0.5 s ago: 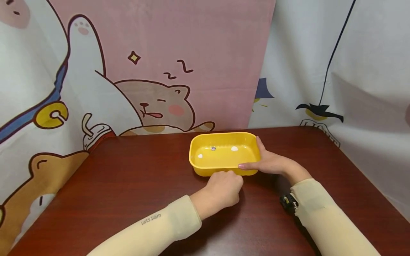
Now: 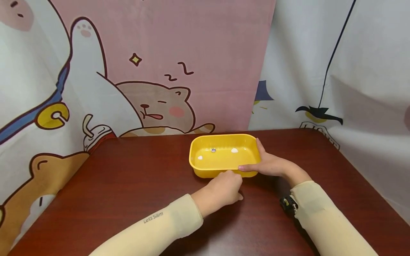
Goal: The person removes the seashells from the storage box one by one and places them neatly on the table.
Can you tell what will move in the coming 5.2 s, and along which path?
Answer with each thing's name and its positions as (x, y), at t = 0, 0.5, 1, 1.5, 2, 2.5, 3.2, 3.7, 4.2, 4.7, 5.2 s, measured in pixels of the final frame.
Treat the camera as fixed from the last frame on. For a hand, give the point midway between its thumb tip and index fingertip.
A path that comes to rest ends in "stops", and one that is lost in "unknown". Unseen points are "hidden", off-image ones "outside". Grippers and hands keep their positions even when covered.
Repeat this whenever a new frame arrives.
white seashell: hidden hidden hidden hidden hidden hidden hidden hidden (248, 146) (228, 160) (202, 185)
left hand: (244, 196) (252, 192) (260, 161) (269, 156) (265, 156) (262, 164) (260, 165) (260, 162) (257, 150) (236, 165) (209, 189)

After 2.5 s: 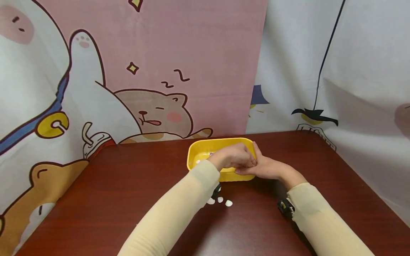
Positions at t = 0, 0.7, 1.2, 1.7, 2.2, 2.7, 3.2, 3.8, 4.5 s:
white seashell: hidden hidden hidden (245, 149) (224, 163) (199, 189) (199, 195) (204, 195) (204, 195)
left hand: (259, 167) (256, 168) (257, 164) (253, 153) (232, 168) (206, 193) (206, 199) (206, 194) (203, 194)

